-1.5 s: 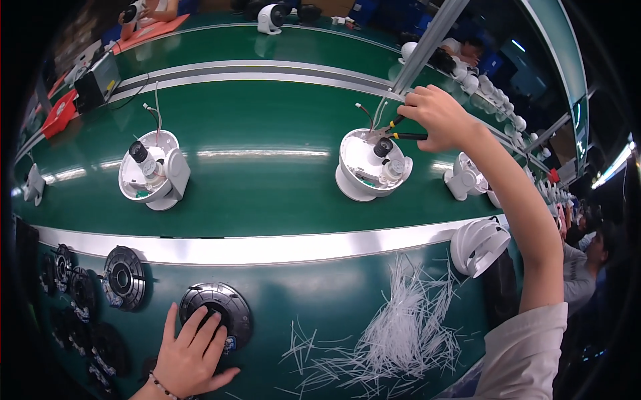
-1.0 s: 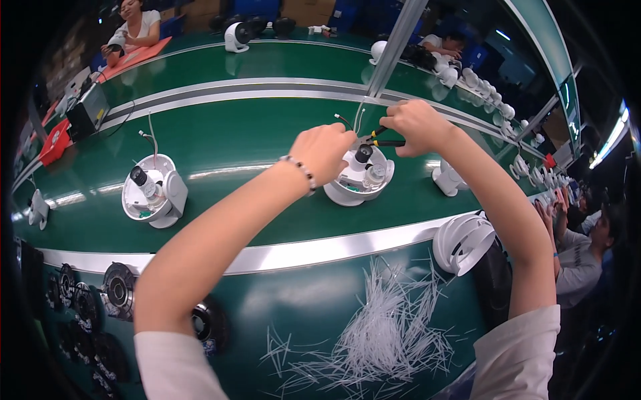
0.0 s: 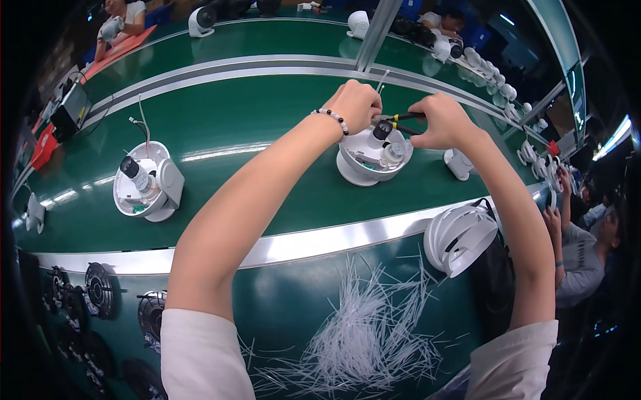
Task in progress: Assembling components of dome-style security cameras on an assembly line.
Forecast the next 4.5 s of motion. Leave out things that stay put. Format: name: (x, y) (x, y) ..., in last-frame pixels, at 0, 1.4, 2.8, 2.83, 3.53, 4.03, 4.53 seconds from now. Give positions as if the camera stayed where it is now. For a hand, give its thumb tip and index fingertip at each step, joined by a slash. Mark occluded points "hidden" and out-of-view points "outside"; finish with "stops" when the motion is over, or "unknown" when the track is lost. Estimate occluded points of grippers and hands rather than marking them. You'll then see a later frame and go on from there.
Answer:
black and yellow cutting pliers: (395, 121) (228, 121) (319, 119) (324, 117) (524, 290) outside outside
black disc with circuit board: (145, 379) (145, 379) (145, 379) (145, 379) (145, 379) (144, 362) (181, 364)
left hand: (373, 112)/(375, 111) (185, 130)/(186, 131) (241, 123)/(246, 119) (242, 122)/(245, 119) (146, 345)/(139, 324) (136, 356)/(119, 336) (172, 358)/(157, 329)
right hand: (418, 138)/(418, 117) (255, 128)/(238, 97) (331, 139)/(323, 114) (337, 137)/(330, 114) (508, 328)/(516, 251) outside outside/(323, 397)

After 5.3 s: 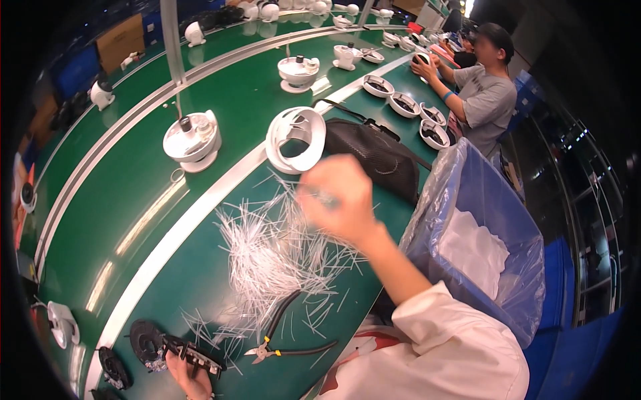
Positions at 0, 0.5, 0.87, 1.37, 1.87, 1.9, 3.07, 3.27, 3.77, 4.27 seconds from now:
black disc with circuit board: (192, 354) (183, 327) (173, 331) (169, 352) hidden hidden (184, 281) (194, 276) (186, 201) (166, 175)
white plastic housing ring: (297, 138) (309, 128) (226, 282) (173, 345) hidden hidden (189, 277) (201, 272) (191, 197) (165, 175)
left hand: (177, 355)/(169, 338) (191, 342)/(171, 320) (194, 343)/(162, 324) (176, 370)/(172, 328) (247, 202)/(287, 190) (233, 206)/(272, 192) (158, 278)/(182, 237) (192, 281)/(189, 231) (159, 197)/(181, 180) (138, 177)/(133, 183)
right hand: (302, 201)/(311, 185) (300, 156)/(318, 93) (242, 318)/(192, 225) (206, 377)/(152, 303) (185, 374)/(133, 331) (199, 388)/(129, 338) (220, 317)/(191, 215) (223, 310)/(205, 213) (218, 266)/(212, 163) (320, 112)/(333, 103)

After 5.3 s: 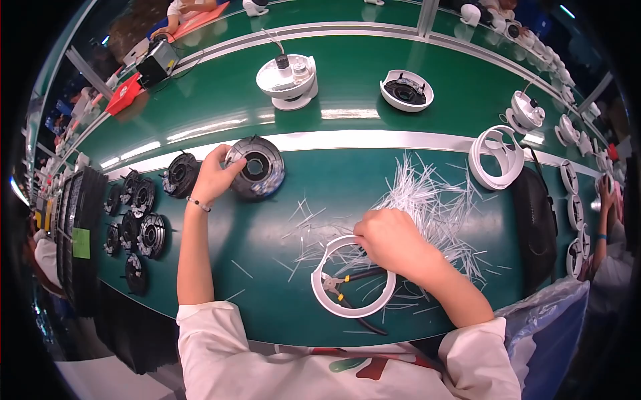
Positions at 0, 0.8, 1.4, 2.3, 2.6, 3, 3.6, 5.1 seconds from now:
black and yellow cutting pliers: (343, 289) (343, 289) (343, 289) (343, 289) (343, 289) (342, 285) (379, 258) (482, 181)
black disc with circuit board: (254, 167) (377, 158) (375, 177) (339, 147) (271, 105) (442, 111) stops
white plastic housing ring: (354, 276) (385, 168) (370, 181) (339, 144) (272, 105) (443, 111) stops
white camera body with lens and wires: (287, 80) (287, 80) (287, 80) (287, 80) (287, 80) (287, 80) (416, 77) (456, 149)
left hand: (245, 160)/(241, 154) (367, 202)/(348, 144) (317, 146)/(368, 144) (298, 125)/(324, 123) (241, 96)/(252, 98) (338, 69)/(334, 50) (401, 83)/(402, 97) (381, 155)/(392, 116)
right hand: (363, 245)/(364, 233) (362, 213)/(431, 128) (347, 236)/(408, 130) (350, 219)/(380, 153) (362, 304)/(380, 250) (366, 321)/(376, 275) (397, 294)/(412, 258) (481, 206)/(432, 195)

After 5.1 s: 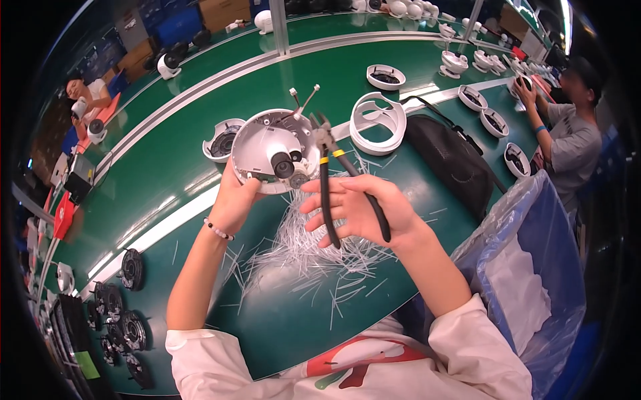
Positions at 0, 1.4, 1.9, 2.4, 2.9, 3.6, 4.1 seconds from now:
black and yellow cutting pliers: (332, 157) (328, 178) (296, 341) (289, 321) (275, 348) (354, 291) (369, 265)
white camera body with lens and wires: (275, 150) (267, 155) (204, 139) (221, 148) stops
left hand: (259, 181)/(256, 145) (253, 181)/(247, 147) (195, 148)/(201, 148) (173, 187)/(175, 184) (146, 192)/(148, 181) (296, 260)/(294, 254) (181, 257)/(169, 248)
right hand: (344, 178)/(304, 193) (349, 188)/(311, 212) (318, 343)/(295, 325) (311, 336)/(289, 306) (301, 360)/(278, 335) (354, 316)/(349, 273) (366, 294)/(368, 251)

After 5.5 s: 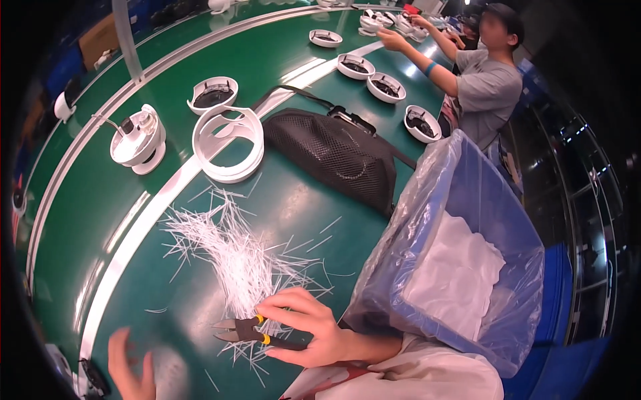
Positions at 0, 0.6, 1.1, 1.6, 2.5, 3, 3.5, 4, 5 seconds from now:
black and yellow cutting pliers: (262, 330) (255, 293) (303, 269) (341, 257) (319, 275) (301, 287) (271, 302) (211, 369) (198, 377)
white plastic housing ring: (228, 143) (228, 143) (228, 143) (228, 143) (228, 143) (228, 143) (228, 143) (228, 143) (246, 106)
pile of white zip tie offcuts: (240, 265) (240, 265) (255, 262) (246, 248) (246, 248) (246, 248) (254, 246) (245, 251) (245, 251)
left hand: (150, 357)/(131, 329) (187, 388)/(185, 385) (292, 369)/(266, 326) (211, 381)/(196, 365) (234, 357)/(222, 339) (188, 320)/(186, 317) (221, 255)/(222, 242) (148, 303)/(142, 297) (98, 358)/(91, 357)
right hand: (275, 343)/(265, 304) (272, 314)/(279, 252) (307, 291)/(324, 231) (349, 265)/(359, 219) (325, 290)/(336, 240) (289, 303)/(300, 264) (271, 317)/(270, 282) (241, 373)/(211, 357) (228, 116)/(239, 117)

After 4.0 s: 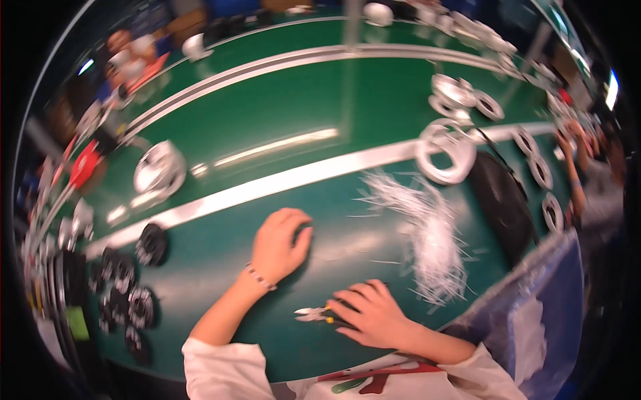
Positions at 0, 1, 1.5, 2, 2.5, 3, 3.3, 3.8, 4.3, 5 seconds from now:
black disc with circuit board: (151, 245) (168, 247) (186, 189) (248, 172) (288, 234) (282, 241) (285, 237) (287, 236) (284, 239) (233, 150)
white plastic housing ring: (446, 151) (463, 132) (310, 272) (325, 228) (302, 229) (285, 240) (291, 233) (288, 235) (285, 237) (234, 151)
left hand: (309, 228)/(307, 220) (163, 240)/(153, 233) (175, 182)/(176, 181) (250, 197)/(236, 170) (248, 211)/(298, 202) (245, 205)/(289, 202) (242, 203)/(291, 198) (240, 208)/(293, 200) (252, 222)/(290, 206) (203, 142)/(216, 141)
right hand: (345, 331)/(335, 304) (448, 131)/(450, 136) (313, 319)/(314, 306) (314, 267)/(345, 190) (290, 272)/(330, 183) (278, 287)/(300, 192) (284, 277)/(313, 184) (280, 282)/(302, 196) (280, 282)/(304, 195) (364, 347)/(345, 295)

